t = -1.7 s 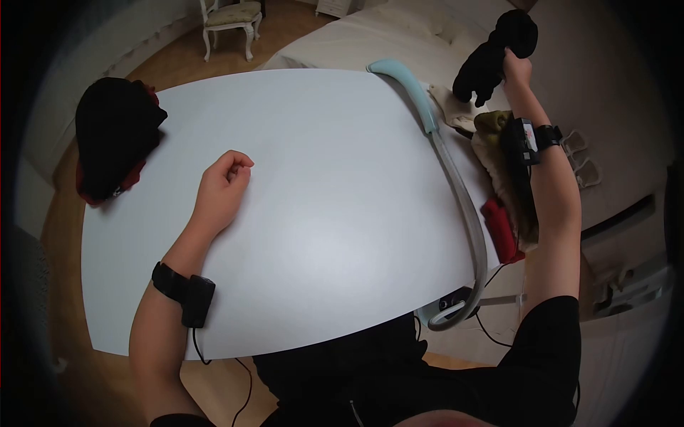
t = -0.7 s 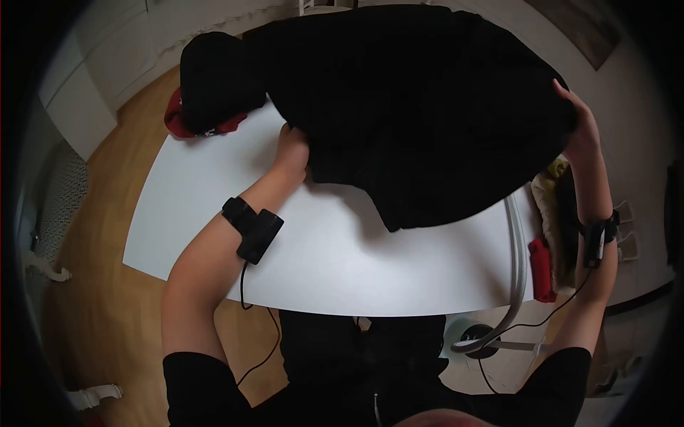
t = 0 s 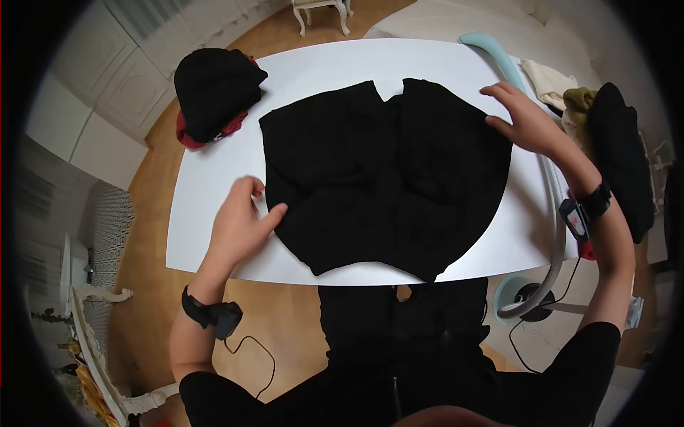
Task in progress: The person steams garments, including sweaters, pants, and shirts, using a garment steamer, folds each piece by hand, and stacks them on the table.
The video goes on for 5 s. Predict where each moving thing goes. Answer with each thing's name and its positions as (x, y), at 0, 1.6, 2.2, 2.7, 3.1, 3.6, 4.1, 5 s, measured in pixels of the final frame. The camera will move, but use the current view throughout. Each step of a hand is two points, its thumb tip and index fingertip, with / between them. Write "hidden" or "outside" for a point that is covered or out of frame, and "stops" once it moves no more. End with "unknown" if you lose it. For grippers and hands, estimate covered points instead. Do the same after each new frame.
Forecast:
black sweatpants: (387, 179) (277, 49) (376, 170) (376, 154) (368, 149) (376, 145) (359, 150) (396, 176)

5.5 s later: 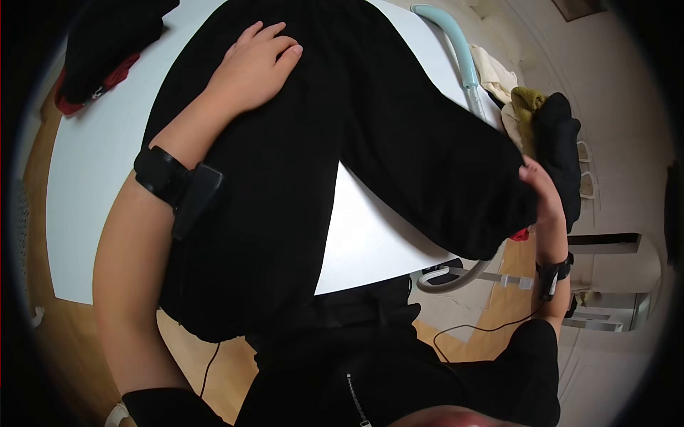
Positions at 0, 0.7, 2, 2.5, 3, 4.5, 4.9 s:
black sweatpants: (321, 144) (307, 128) stops
light blue steamer head with hose: (454, 37) (454, 37) (454, 37) (454, 37) (461, 5) (488, 153) (519, 193)
right hand: (519, 170)/(504, 157) (369, 126)/(363, 80) (460, 208)/(451, 167) (464, 62)/(484, 46) (464, 35)/(468, 43) (542, 203)/(528, 166) (563, 242)/(555, 206)

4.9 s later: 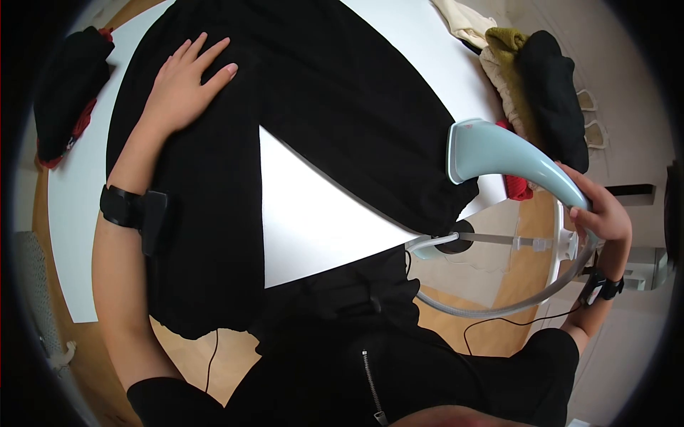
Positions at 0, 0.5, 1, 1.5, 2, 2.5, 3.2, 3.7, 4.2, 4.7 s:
light blue steamer head with hose: (511, 153) outside (211, 30) (421, 157) (458, 163) outside (107, 143) (262, 176) (189, 205) (295, 294)
left hand: (229, 70)/(221, 39) (205, 68)/(193, 40) (199, 106)/(183, 64) (199, 105)/(186, 64) (156, 107)/(153, 78) (116, 106)/(118, 93) (117, 108)/(115, 105) (115, 112)/(109, 122) (123, 115)/(111, 123) (123, 110)/(114, 113)
right hand: (569, 213)/(558, 167) (477, 39)/outside (364, 37)/(351, 9) (532, 215)/(502, 144) (566, 233)/(541, 163) outside (198, 117)/(196, 69) (410, 228)/(378, 124) (308, 241)/(279, 143) (434, 311)/(365, 270)

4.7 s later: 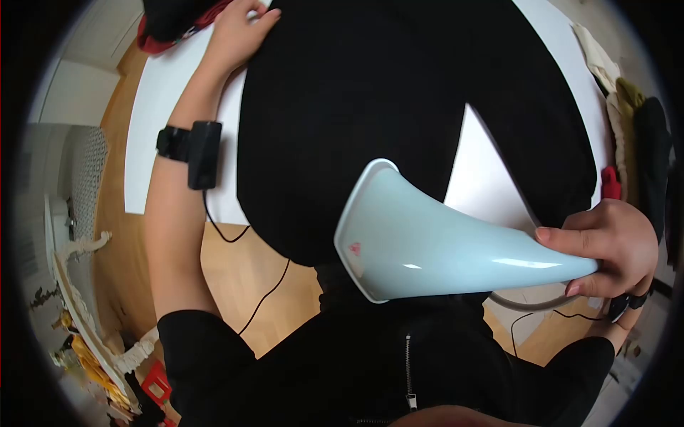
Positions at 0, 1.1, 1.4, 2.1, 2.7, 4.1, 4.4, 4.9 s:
black sweatpants: (401, 91) (401, 91) (401, 91) (401, 91) (401, 91) (459, 46) (464, 57) (468, 48)
light blue steamer head with hose: (444, 246) (568, 9) outside (565, 16) stops
left hand: (273, 13)/(258, 13) (271, 13)/(258, 15) (271, 14)/(258, 17) (273, 11)/(260, 14) (252, 111)/(247, 73) outside outside (477, 47)/(483, 32)
right hand: (567, 292)/(539, 235) (579, 49)/(587, 50) (563, 31)/(573, 29) outside (462, 0)/outside outside outside outside

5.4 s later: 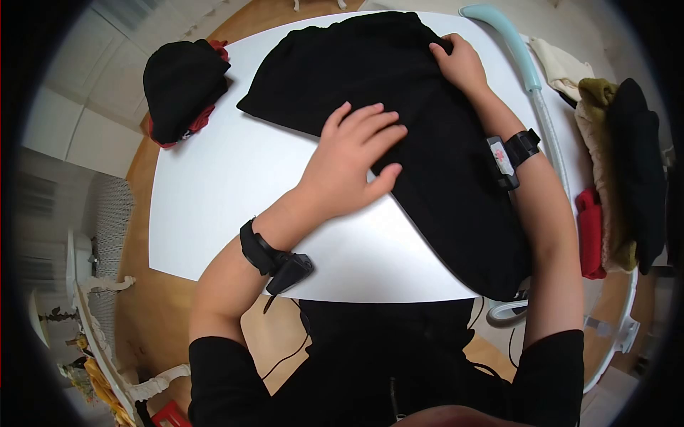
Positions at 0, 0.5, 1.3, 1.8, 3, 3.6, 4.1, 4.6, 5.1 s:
black sweatpants: (417, 128) (426, 136) (395, 163) (375, 108) (347, 70) (368, 101) (369, 129) (364, 169) (207, 232)
left hand: (392, 167)/(398, 133) (408, 268)/(411, 254) (397, 313)/(439, 318) (312, 63)/(343, 57) (335, 64)/(329, 39) (364, 118)/(354, 79) (364, 72)/(325, 67) (331, 125)/(302, 121) (174, 219)/(162, 216)
right hand: (432, 44)/(442, 40) (432, 45)/(447, 51) (433, 38)/(446, 32) (465, 24)/(439, 33) (421, 61)/(416, 37) (462, 37)/(459, 33) (467, 34)/(461, 38) (461, 36)/(456, 40) (448, 45)/(449, 48)

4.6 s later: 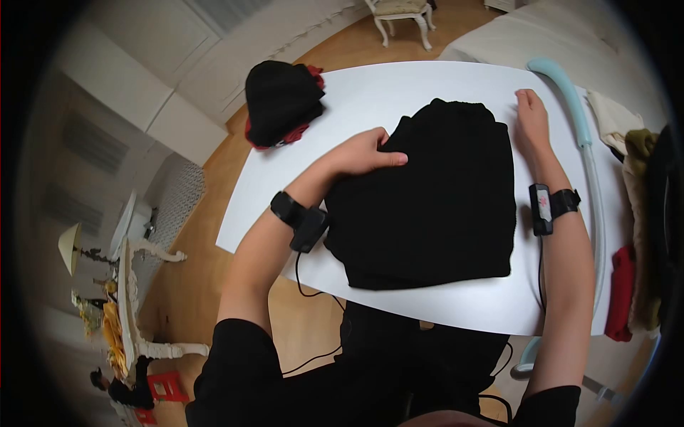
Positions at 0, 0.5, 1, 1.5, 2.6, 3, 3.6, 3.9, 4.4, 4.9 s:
black sweatpants: (427, 203) (279, 226) (248, 216) stops
folded black garment: (665, 208) (665, 208) (665, 208) (665, 208) (665, 208) hidden hidden (623, 83) (458, 149) (478, 152)
left hand: (406, 160)/(383, 153) (254, 208)/(244, 203) (229, 198)/(222, 196) (285, 136)/(285, 126) (445, 107)/(433, 122) (447, 105)/(440, 124) (446, 109)/(443, 125) (443, 100)/(453, 106) (386, 92)/(394, 94) (456, 94)/(449, 86)
right hand: (521, 91)/(518, 94) (511, 99)/(513, 101) (509, 105)/(510, 106) (509, 108)/(509, 106) (608, 123)/(616, 90) unknown

